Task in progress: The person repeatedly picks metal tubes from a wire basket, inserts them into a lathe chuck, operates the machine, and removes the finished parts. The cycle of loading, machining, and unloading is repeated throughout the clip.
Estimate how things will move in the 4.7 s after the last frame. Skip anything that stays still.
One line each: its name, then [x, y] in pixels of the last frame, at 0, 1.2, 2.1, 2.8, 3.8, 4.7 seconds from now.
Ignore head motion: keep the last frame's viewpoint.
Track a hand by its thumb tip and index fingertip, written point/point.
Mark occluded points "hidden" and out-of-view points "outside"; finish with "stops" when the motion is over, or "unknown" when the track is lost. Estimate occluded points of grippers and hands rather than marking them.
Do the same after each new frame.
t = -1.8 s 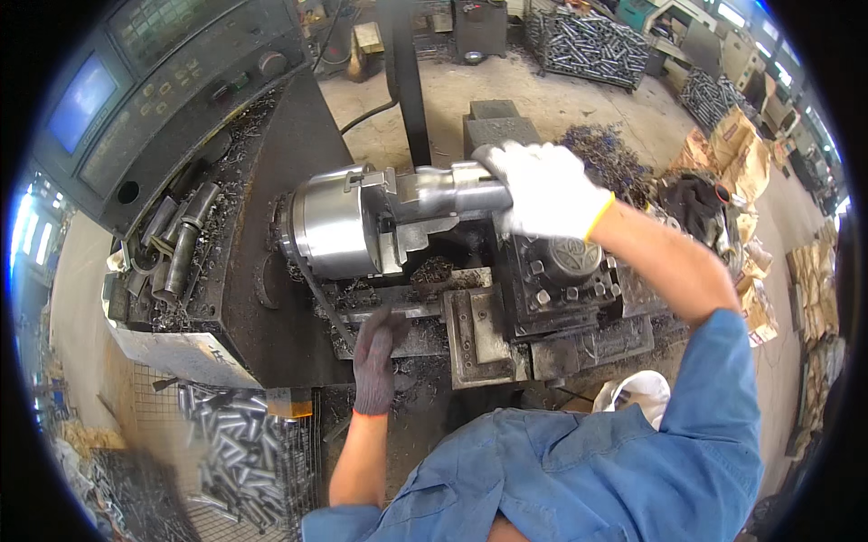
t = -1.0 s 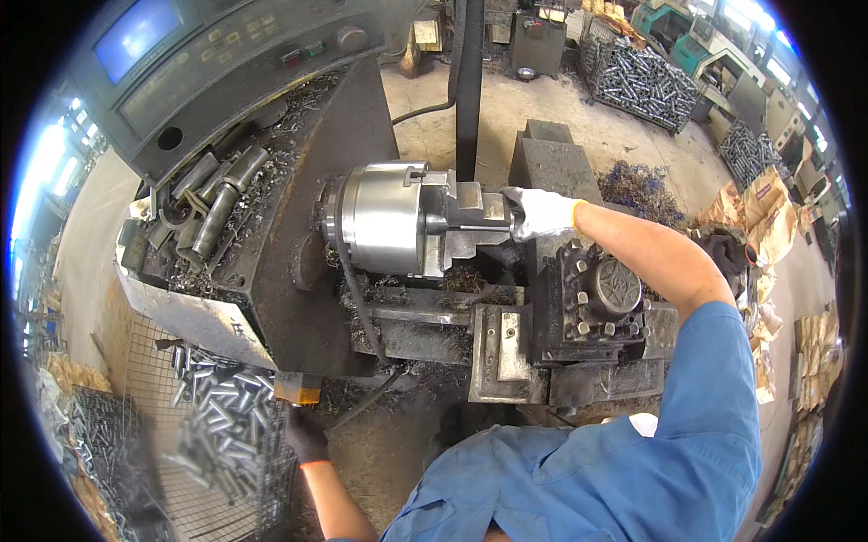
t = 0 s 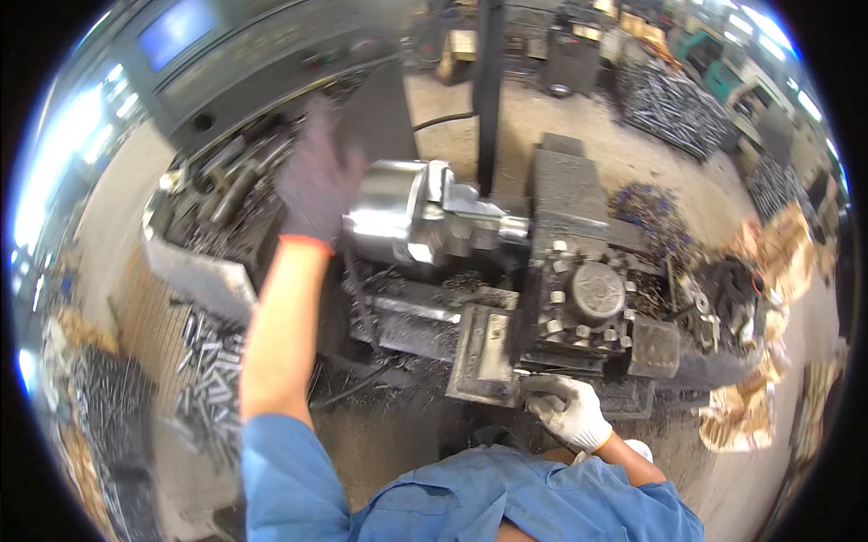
steel tube: hidden hidden hidden [214, 456] [245, 524] outside
left hand: [359, 145]/[325, 104] outside [191, 500]/[184, 505] [194, 508]/[185, 511] outside outside
right hand: [532, 403]/[528, 387] outside/[347, 541] [199, 433]/[204, 422] [208, 452]/[216, 450] [246, 517]/[249, 519] outside

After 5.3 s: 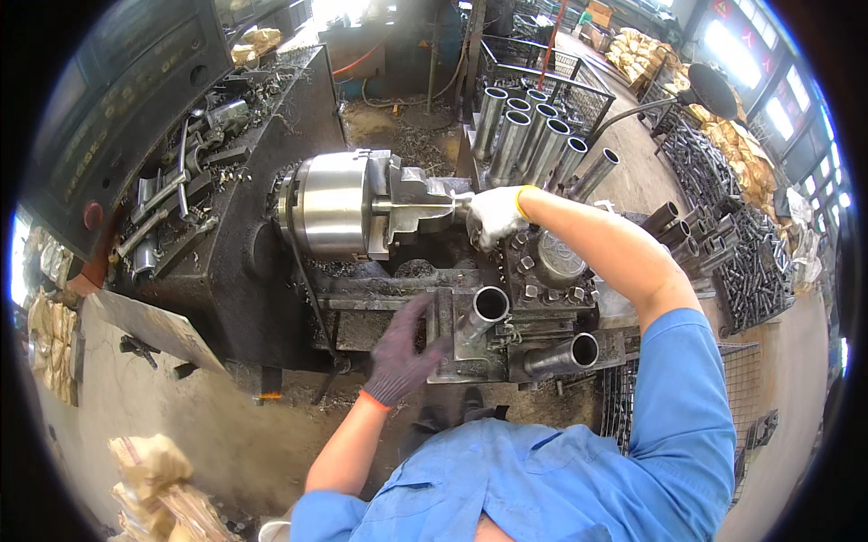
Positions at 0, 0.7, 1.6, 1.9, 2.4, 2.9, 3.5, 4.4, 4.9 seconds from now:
steel tube: [559, 358] [559, 358] [559, 358] [559, 358] [559, 358] [559, 358] [559, 358] [405, 397] [390, 364]
steel tube: [461, 207] [459, 206] [456, 209] [453, 210] [478, 209] [439, 339] [478, 393] [555, 356] [555, 356]
steel half sleeve: hidden hidden hidden hidden [471, 209] [440, 317] [443, 352] [443, 352] [394, 355]
steel half sleeve: hidden hidden hidden hidden [473, 222] [436, 356] [427, 398] [391, 405] [379, 372]
left hand: [445, 343]/[426, 297] [375, 209]/[357, 167] [364, 212]/[344, 173] [365, 210]/[348, 172] [369, 211]/[351, 174] [444, 336]/[405, 285] [407, 368]/[425, 366] [350, 360]/[401, 354] [327, 343]/[362, 322]
right hand: [485, 249]/[488, 236] [462, 128]/[455, 118] [467, 231]/[452, 216] [467, 231]/[455, 206] [504, 227]/[499, 205] [487, 362]/[482, 296] [484, 427]/[471, 395] [500, 406]/[495, 381] [407, 384]/[420, 346]

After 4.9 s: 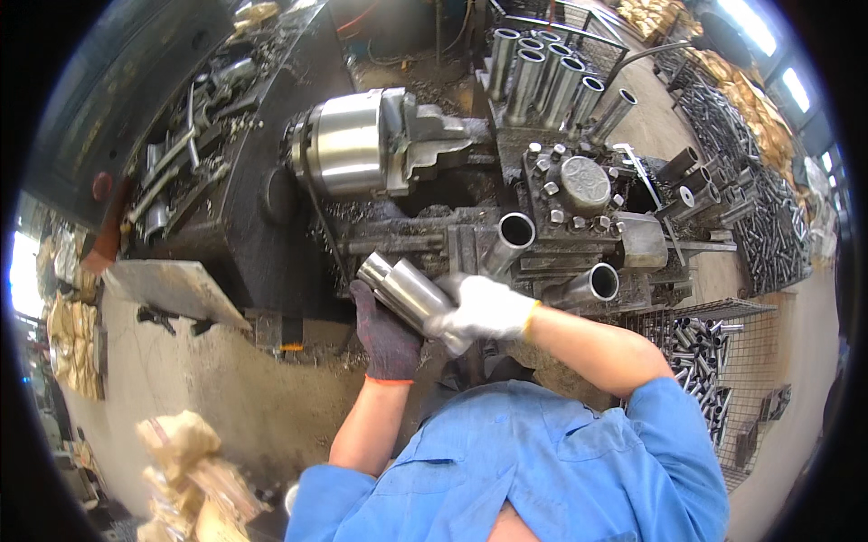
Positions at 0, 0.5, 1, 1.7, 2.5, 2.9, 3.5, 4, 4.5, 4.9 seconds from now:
steel tube: [414, 301] [503, 112] [475, 146] [476, 141] [476, 141] [476, 141] hidden hidden hidden hidden
steel tube: [583, 287] [583, 287] [583, 287] [583, 287] [583, 287] [581, 291] outside outside outside outside
steel half sleeve: [418, 293] [500, 112] hidden hidden hidden hidden hidden hidden hidden hidden
steel half sleeve: [403, 313] [504, 128] hidden hidden hidden hidden hidden hidden hidden hidden
left hand: [347, 285]/[383, 262] [368, 304]/[365, 289] [286, 370]/[297, 365] [272, 359]/[283, 358] [295, 227]/[272, 195] [468, 427]/[454, 423] outside [613, 534]/[624, 533] outside outside
right hand: [431, 321]/[444, 284] [538, 125]/[518, 100] [497, 171]/[480, 141] [530, 134]/[519, 103] [624, 312]/[624, 296] [563, 307]/[567, 283] outside outside outside outside

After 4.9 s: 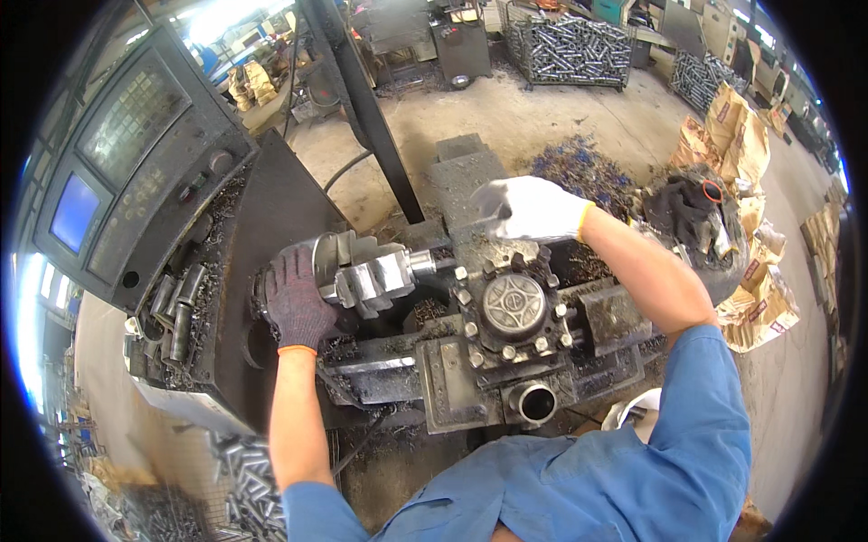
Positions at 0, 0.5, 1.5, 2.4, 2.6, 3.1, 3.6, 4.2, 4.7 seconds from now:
steel tube: [422, 263] [426, 263] [405, 393] hidden hidden hidden hidden hidden hidden
steel tube: [529, 402] [529, 402] [529, 402] [529, 402] [529, 405] [386, 434] [365, 352] [436, 256] [416, 253]
steel half sleeve: hidden [423, 257] [422, 375] [460, 396] [460, 396] [446, 385] [411, 328] [438, 248] hidden
steel half sleeve: hidden [426, 273] [407, 393] [418, 429] [441, 440] [391, 430] [408, 359] [442, 265] hidden
lathe chuck: [325, 278] [319, 288] stops
left hand: [329, 296]/[300, 247] [329, 278]/[296, 243] [422, 401]/[403, 352] [399, 399]/[434, 399] [419, 410]/[449, 408] [376, 393]/[405, 387] [423, 322]/[427, 315] [366, 428]/[369, 417] [290, 462]/[306, 462]
right hand: [490, 238]/[475, 207] [444, 279]/[448, 277] [433, 438]/[447, 400] [622, 426]/[637, 402] [525, 418]/[534, 379] [444, 401]/[455, 380] [422, 391]/[408, 304] [464, 274]/[453, 249] [443, 275]/[430, 247]

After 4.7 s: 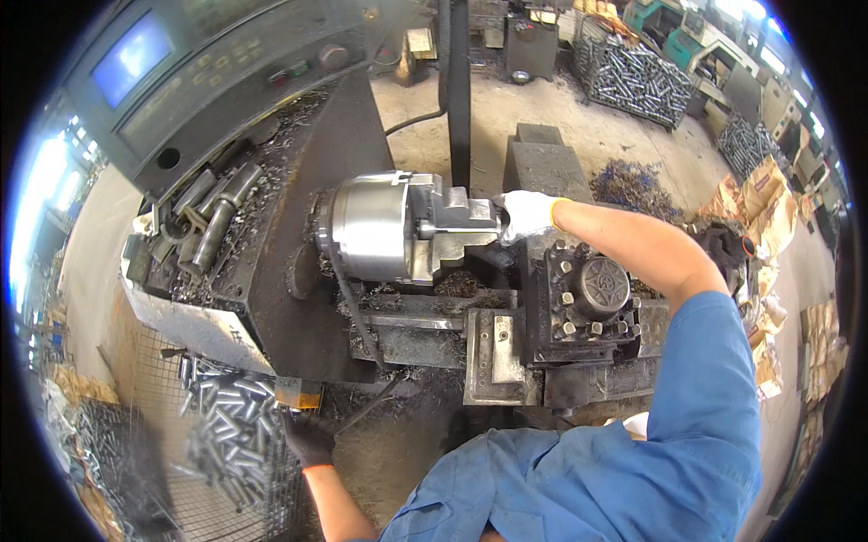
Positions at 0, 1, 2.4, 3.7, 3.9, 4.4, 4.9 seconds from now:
left hand: [286, 411]/[304, 415] [304, 112]/[271, 74] outside outside outside unknown
right hand: [512, 247]/[502, 218] [548, 402]/[543, 384] outside unknown

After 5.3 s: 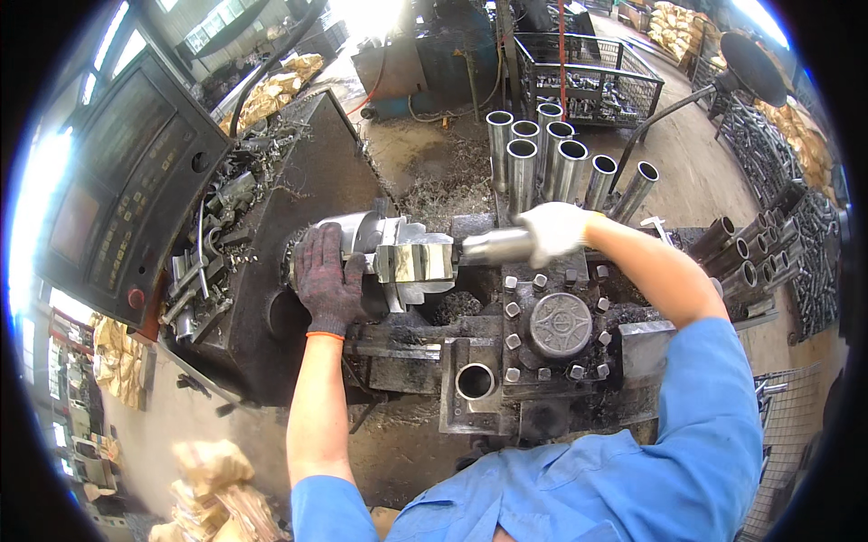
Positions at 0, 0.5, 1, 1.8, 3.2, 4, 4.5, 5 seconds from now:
steel tube: [475, 383] [475, 383] [475, 383] [458, 361] [475, 240] [465, 255] [466, 247] [457, 268]
steel tube: [505, 245] [450, 364] [467, 412] [553, 425] stops
steel half sleeve: [507, 238] [476, 299] [455, 359] [465, 411] [495, 229] hidden hidden hidden
steel half sleeve: [507, 256] [457, 359] [455, 434] hidden [486, 254] hidden hidden hidden
left hand: [360, 256]/[332, 228] [402, 360]/[372, 303] [434, 406]/[448, 396] [469, 361]/[444, 324] [364, 263]/[362, 212] [424, 383]/[411, 356] [289, 433]/[306, 436] [275, 425]/[268, 422]
right hand: [537, 266]/[533, 231] [502, 378]/[504, 305] [475, 455]/[494, 433] [489, 456]/[483, 426] [521, 274]/[502, 228] [477, 284]/[480, 253] [471, 272]/[456, 233] [592, 308]/[589, 268]

